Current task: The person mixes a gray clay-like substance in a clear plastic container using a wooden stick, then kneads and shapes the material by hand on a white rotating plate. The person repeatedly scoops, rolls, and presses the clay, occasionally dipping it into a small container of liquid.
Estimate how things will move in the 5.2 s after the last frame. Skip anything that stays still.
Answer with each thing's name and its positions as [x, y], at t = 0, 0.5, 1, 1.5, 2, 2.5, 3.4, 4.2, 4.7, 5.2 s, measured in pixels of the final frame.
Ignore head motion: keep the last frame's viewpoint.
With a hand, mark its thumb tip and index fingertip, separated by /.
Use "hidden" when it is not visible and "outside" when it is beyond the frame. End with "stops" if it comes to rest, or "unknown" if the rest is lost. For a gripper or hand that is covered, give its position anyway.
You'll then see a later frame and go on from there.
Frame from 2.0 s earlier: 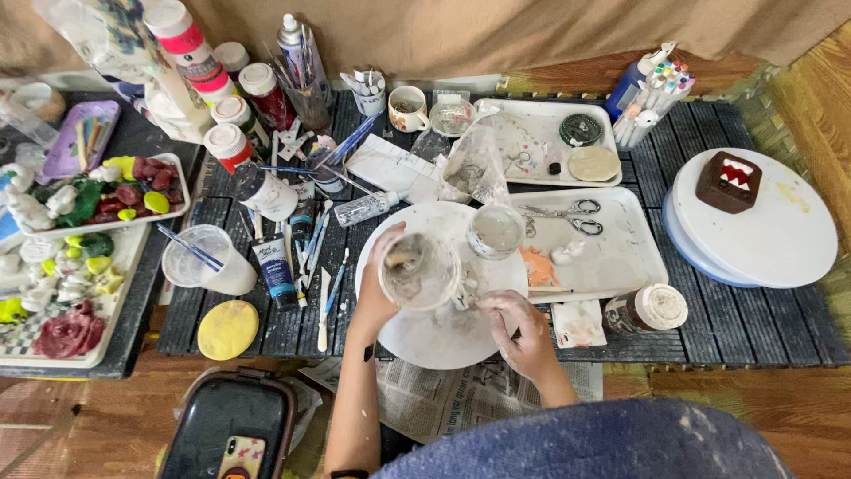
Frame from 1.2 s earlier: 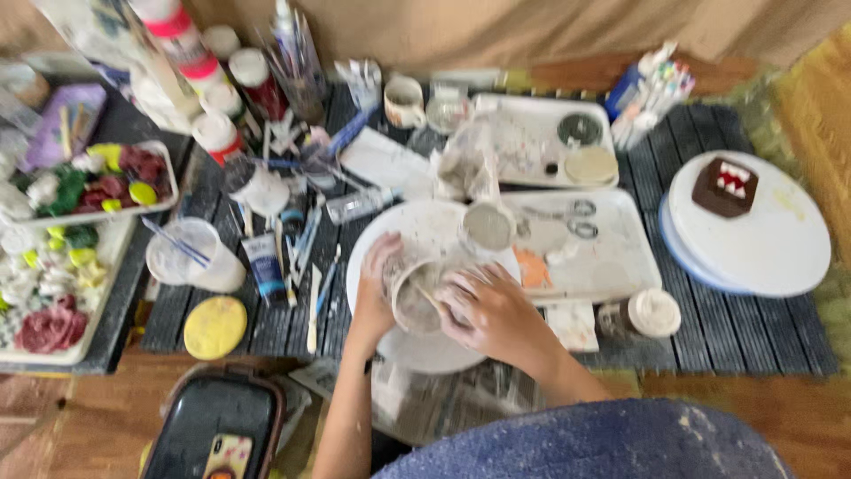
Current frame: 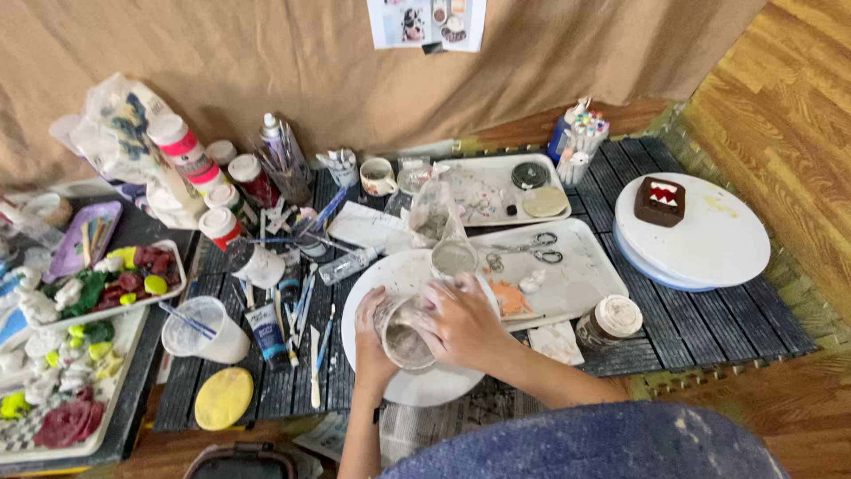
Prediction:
clear plastic container: [408, 333] [417, 337] [416, 328] [421, 327] [426, 333] [428, 329] [432, 337] [421, 318] [415, 321] [424, 322]
wooden stirring stick: [418, 321] [427, 328] [428, 330] [428, 332] [439, 333] [435, 347] hidden hidden [428, 337] [439, 336]
left hand: [418, 332]/[384, 293] [424, 335]/[392, 295] [424, 331]/[397, 297] [439, 346]/[403, 299] [435, 342]/[407, 303] [438, 342]/[413, 304] [434, 347]/[412, 303] [440, 342]/[403, 301] [446, 348]/[405, 310] [448, 347]/[405, 304]
right hand: [421, 328]/[410, 316] [423, 319]/[424, 313] [421, 327]/[419, 316] [435, 318]/[437, 313] [437, 334]/[441, 324] [435, 348]/[436, 339] [440, 337]/[438, 329] [429, 332]/[433, 331] [434, 318]/[441, 317] [446, 316]/[445, 327]

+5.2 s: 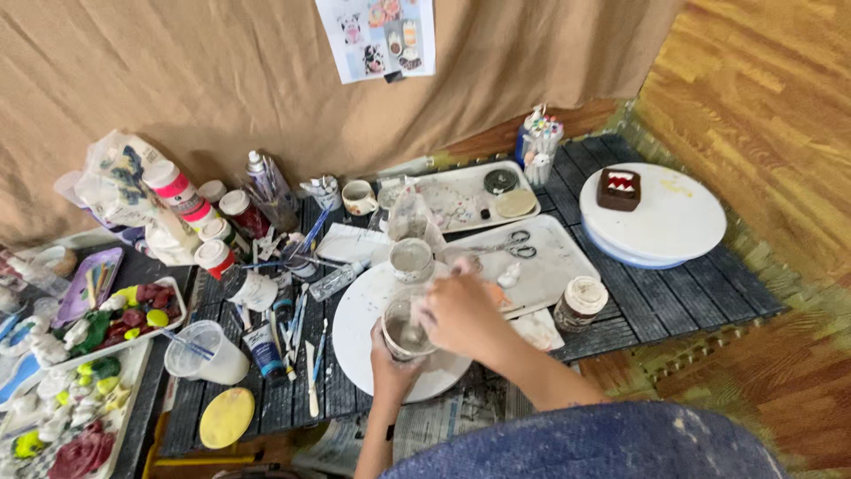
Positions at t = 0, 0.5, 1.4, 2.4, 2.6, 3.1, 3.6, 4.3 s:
clear plastic container: [408, 326] [403, 320] [402, 322] [354, 292] [347, 286] [348, 278] [341, 274] [341, 274]
wooden stirring stick: [414, 323] [411, 323] [405, 323] [336, 274] stops
lump of gray clay: hidden hidden hidden [426, 305] [428, 322] [432, 310] [468, 297] [439, 249]
left hand: [433, 348]/[390, 311] [429, 344]/[389, 306] [430, 349]/[394, 313] [390, 306]/[345, 294] [386, 308]/[337, 293] [386, 301]/[339, 287] [379, 309]/[368, 285] [450, 190]/[442, 181]
right hand: [425, 313]/[426, 325] [412, 306]/[414, 303] [416, 322]/[420, 327] [427, 323]/[428, 288] [421, 334]/[426, 302] [436, 321]/[427, 294] [482, 313]/[472, 278] [425, 263]/[434, 237]

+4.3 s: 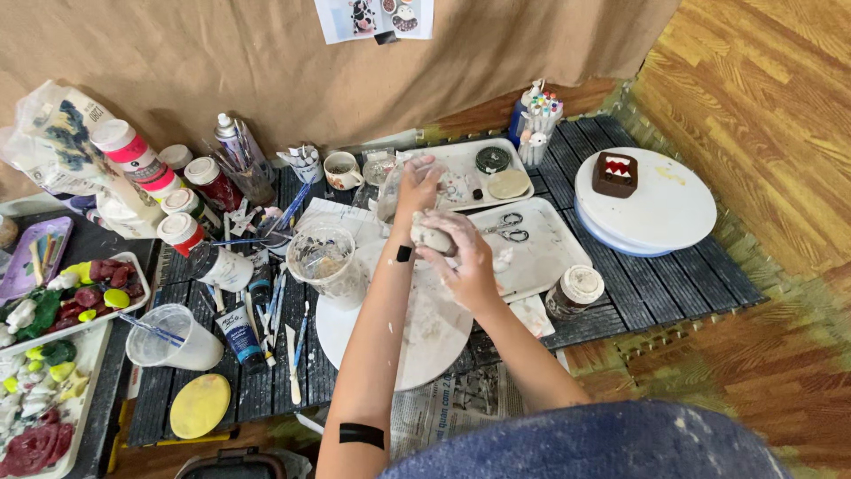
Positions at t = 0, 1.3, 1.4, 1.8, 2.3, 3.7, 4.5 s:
lump of gray clay: [433, 236] [426, 282] [429, 281] [432, 295] [415, 313] [389, 329] [399, 323]
left hand: [440, 167]/[432, 157] [427, 291]/[423, 263] [426, 296]/[423, 268] [440, 323]/[423, 274] [422, 317]/[409, 293] [372, 335]/[383, 316] [400, 337]/[402, 322]
right hand: [418, 250]/[428, 222] [428, 283]/[430, 265] [428, 288]/[429, 270] [431, 300]/[429, 267] [424, 317]/[424, 282] [407, 334]/[397, 321] [394, 339]/[395, 328]

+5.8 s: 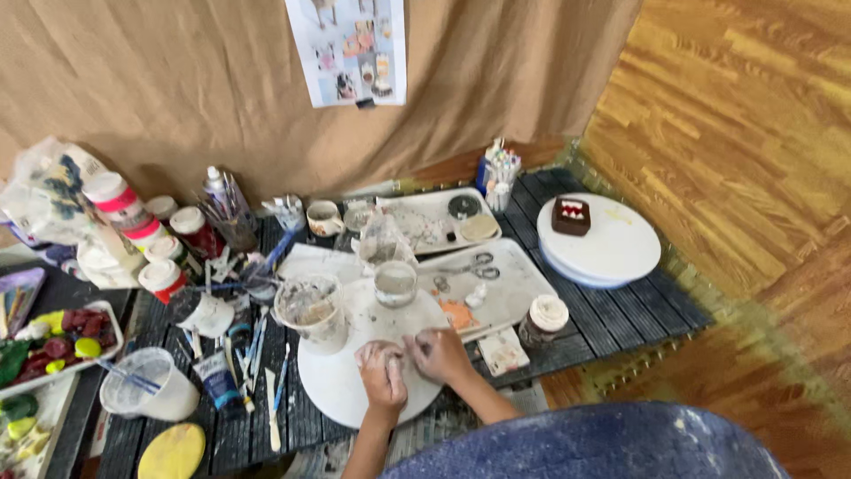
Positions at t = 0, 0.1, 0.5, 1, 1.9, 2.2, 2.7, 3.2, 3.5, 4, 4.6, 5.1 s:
lump of gray clay: [403, 357] [406, 354] [404, 357] [425, 348] [418, 343] [427, 348] [386, 369] [438, 324] [451, 336] [394, 335] [403, 352] [400, 351]
left hand: [396, 364]/[401, 356] [401, 359]/[405, 352] [407, 360]/[410, 354] [402, 360]/[394, 332] [418, 365]/[410, 329] [403, 355]/[396, 333] [371, 339]/[384, 339] [448, 351]/[425, 314] [417, 335]/[410, 314] [407, 338]/[378, 317] [414, 351]/[407, 343] [405, 358]/[389, 342]
right hand: [404, 342]/[424, 356] [403, 332]/[416, 347] [396, 352]/[398, 347] [430, 323]/[425, 334] [425, 322]/[406, 323] [430, 314]/[426, 330] [418, 333]/[405, 327] [451, 309]/[427, 311] [470, 300]/[455, 302] [402, 352]/[406, 315] [418, 342]/[406, 339] [420, 340]/[418, 319]

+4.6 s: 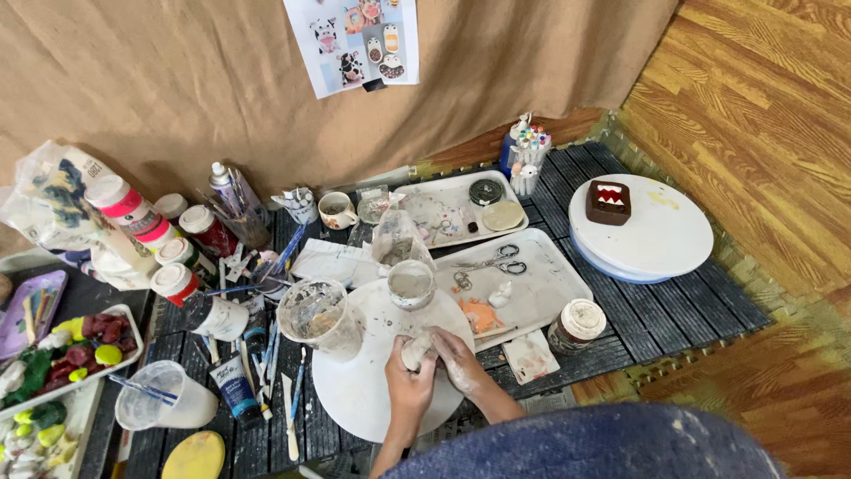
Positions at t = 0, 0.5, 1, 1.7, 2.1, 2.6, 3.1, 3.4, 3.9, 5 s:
lump of gray clay: [418, 350] [412, 353] [411, 358] [427, 345] [432, 320] [401, 347] [396, 361] [401, 342] [417, 348] [408, 344]
left hand: [428, 352]/[420, 343] [419, 360]/[401, 343] [424, 364]/[405, 350] [388, 362]/[404, 348] [390, 359]/[401, 349] [378, 353]/[382, 336] [375, 363]/[379, 346] [378, 360]/[381, 347] [383, 362]/[377, 347] [420, 357]/[386, 324]
right hand: [433, 337]/[420, 333] [433, 342]/[431, 318] [411, 323]/[413, 342] [431, 315]/[422, 329] [457, 311]/[431, 309] [401, 349]/[400, 333] [393, 357]/[401, 347] [383, 330]/[400, 340] [397, 343]/[411, 352] [418, 343]/[414, 324]

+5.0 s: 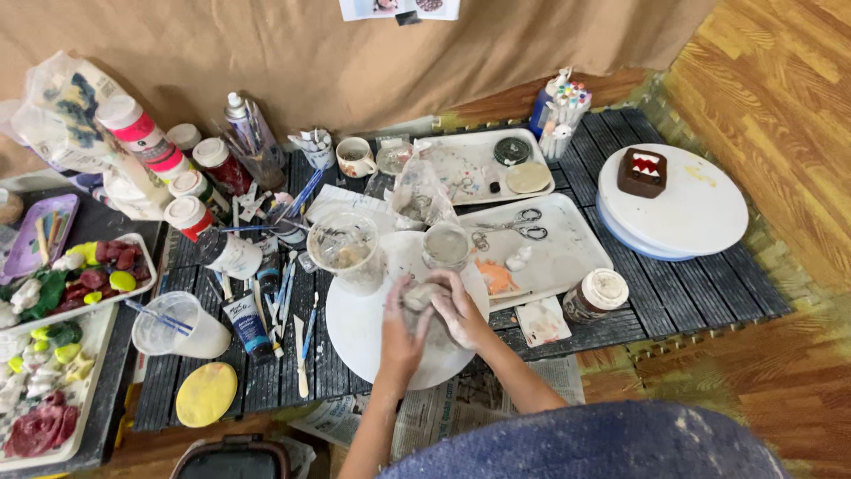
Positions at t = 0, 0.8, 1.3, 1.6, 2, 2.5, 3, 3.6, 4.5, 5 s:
lump of gray clay: [423, 297] [412, 299] [425, 296] [413, 304] [428, 303] [428, 321] [404, 304] [388, 324] [431, 323] [439, 305]
left hand: [434, 310]/[403, 275] [392, 309]/[374, 286] [406, 307]/[401, 297] [408, 307]/[407, 295] [437, 316]/[428, 292] [439, 319]/[432, 314] [406, 325]/[389, 299] [372, 329]/[364, 311] [396, 330]/[389, 318] [385, 325]/[377, 317]
right hand: [433, 296]/[430, 278] [401, 305]/[404, 284] [415, 295]/[422, 281] [411, 306]/[405, 281] [463, 286]/[457, 274] [461, 287]/[454, 278] [411, 302]/[411, 296] [376, 326]/[380, 317] [423, 329]/[429, 322] [420, 305]/[431, 318]

